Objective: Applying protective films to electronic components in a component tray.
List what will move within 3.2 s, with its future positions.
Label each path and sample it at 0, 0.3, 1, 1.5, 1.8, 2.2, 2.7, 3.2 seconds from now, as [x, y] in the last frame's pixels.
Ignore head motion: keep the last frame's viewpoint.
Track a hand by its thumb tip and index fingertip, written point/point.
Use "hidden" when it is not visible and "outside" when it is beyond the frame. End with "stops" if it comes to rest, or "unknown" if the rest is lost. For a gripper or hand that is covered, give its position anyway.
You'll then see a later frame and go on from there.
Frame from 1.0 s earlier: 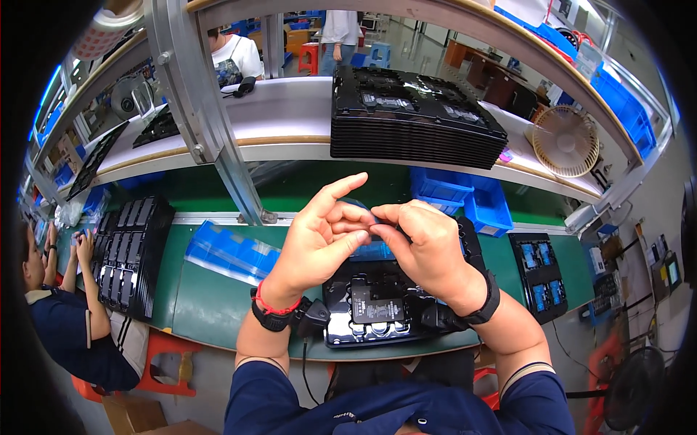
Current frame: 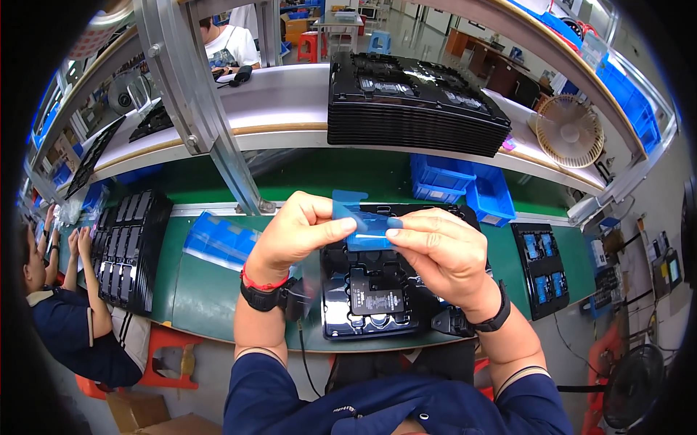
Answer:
blue protective film: [366, 225] [369, 235] [377, 294] [376, 296] [375, 297] [374, 298] [372, 299] [375, 314]
clear plastic backing sheet: [306, 272] [316, 285] [301, 287] stops
left hand: [348, 220]/[350, 238] [353, 235]/[353, 243] [326, 218]/[335, 206] [333, 215]/[337, 207] [332, 216]/[336, 208] [332, 218]/[336, 210] [332, 222]/[335, 213] [325, 221]/[333, 212]
right hand: [400, 248]/[395, 230] [403, 242]/[403, 233] [406, 294]/[414, 297] [404, 299]/[414, 303] [402, 300]/[413, 304] [399, 305]/[408, 309] [399, 305]/[407, 298] [407, 312]/[417, 310]

